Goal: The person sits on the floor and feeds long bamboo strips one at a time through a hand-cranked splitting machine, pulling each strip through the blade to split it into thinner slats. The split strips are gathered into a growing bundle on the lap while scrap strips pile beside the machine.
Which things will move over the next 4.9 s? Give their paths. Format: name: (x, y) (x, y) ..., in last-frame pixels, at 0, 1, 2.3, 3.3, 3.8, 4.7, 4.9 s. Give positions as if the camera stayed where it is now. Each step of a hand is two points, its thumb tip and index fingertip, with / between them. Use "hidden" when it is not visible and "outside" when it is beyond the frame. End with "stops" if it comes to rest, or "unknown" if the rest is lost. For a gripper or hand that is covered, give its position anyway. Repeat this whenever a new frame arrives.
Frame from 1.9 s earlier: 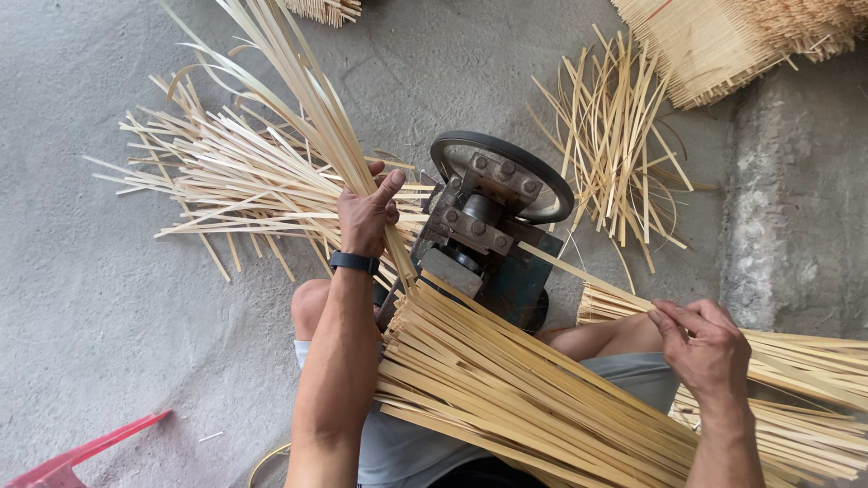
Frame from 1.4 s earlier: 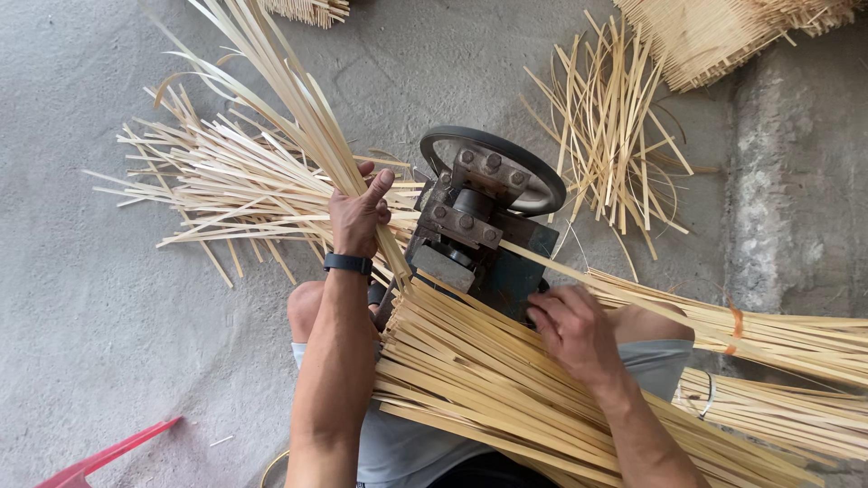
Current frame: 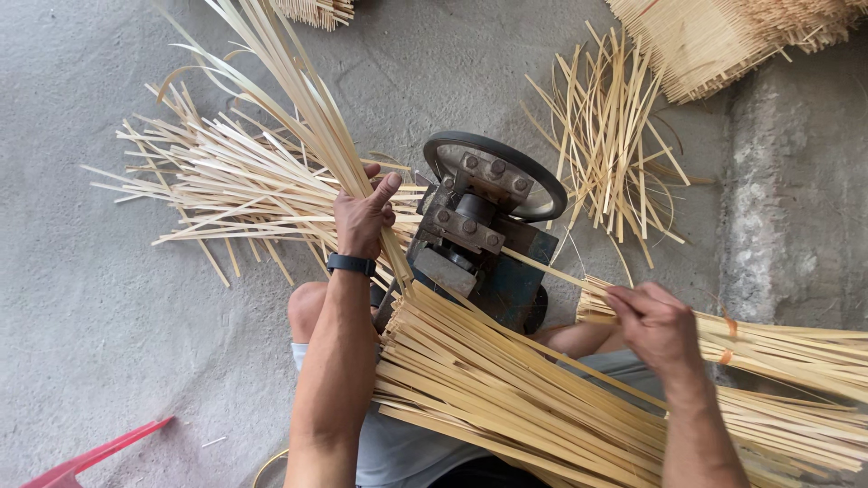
long flat bamboo strip: (651, 312) (671, 286) hidden hidden hidden hidden hidden
long flat bamboo strip: hidden hidden hidden hidden (569, 360) (653, 338) (665, 315)
right hand: (607, 300)/(608, 292) (667, 311)/(681, 319) (532, 335)/(534, 330) (541, 311)/(543, 302) (538, 353)/(537, 353) (633, 332)/(631, 333) (629, 308)/(637, 312)

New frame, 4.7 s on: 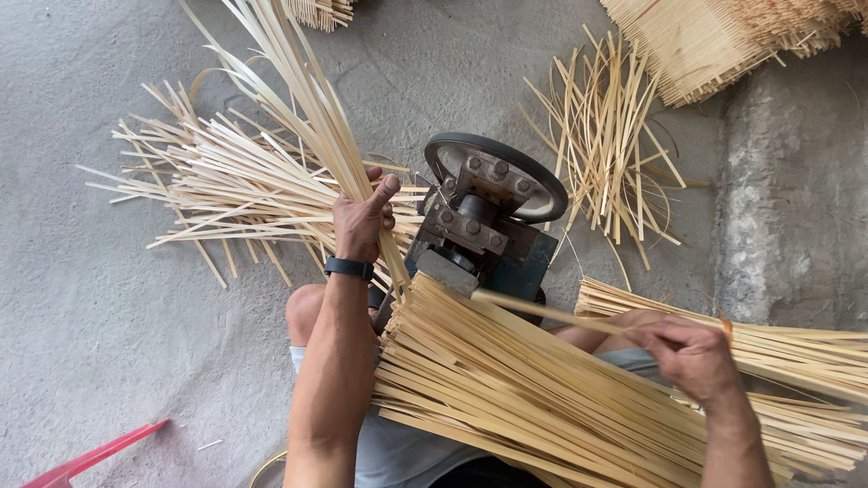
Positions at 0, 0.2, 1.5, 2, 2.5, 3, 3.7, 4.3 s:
bunch of thin pale bamboo slats: (321, 122) (324, 122) (289, 127) (309, 124) (311, 124) (324, 121) stops
long flat bamboo strip: (651, 339) (662, 316) hidden hidden hidden hidden hidden hidden
long flat bamboo strip: hidden hidden (653, 313) (583, 284) hidden hidden hidden hidden
long flat bamboo strip: hidden hidden hidden (576, 346) (664, 319) (594, 300) hidden hidden
long flat bamboo strip: hidden hidden hidden hidden hidden hidden (646, 317) (644, 291)
left hand: (393, 179)/(380, 171) (397, 179)/(382, 171) (349, 163)/(355, 171) (369, 165)/(371, 170) (375, 169)/(374, 169) (393, 176)/(381, 168) (386, 173)/(380, 167) (391, 177)/(380, 168)
right hand: (632, 333)/(630, 333) (627, 309)/(635, 313) (624, 303)/(627, 299) (542, 331)/(544, 324) (640, 318)/(638, 312) (554, 311)/(558, 304) (633, 327)/(632, 321) (541, 321)/(542, 310)

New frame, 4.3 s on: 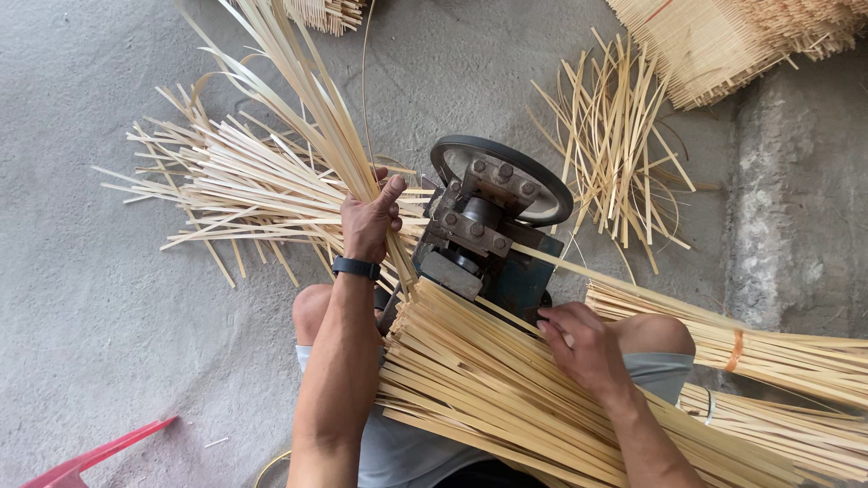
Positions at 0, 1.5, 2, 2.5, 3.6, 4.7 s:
bunch of thin pale bamboo slats: (331, 125) (335, 123) (332, 127) (334, 126) (315, 158) (316, 157)
long flat bamboo strip: hidden hidden (624, 340) (673, 310) hidden hidden
long flat bamboo strip: hidden hidden hidden (655, 355) (652, 357) (629, 316)
left hand: (398, 180)/(386, 170) (400, 182)/(386, 174) (399, 180)/(386, 173) (398, 182)/(386, 174) (400, 189)/(380, 187) (396, 181)/(374, 187)
right hand: (546, 324)/(548, 314) (584, 308)/(586, 298) (586, 335)/(588, 332) (659, 311)/(664, 303) (571, 339)/(575, 325) (581, 300)/(585, 285)

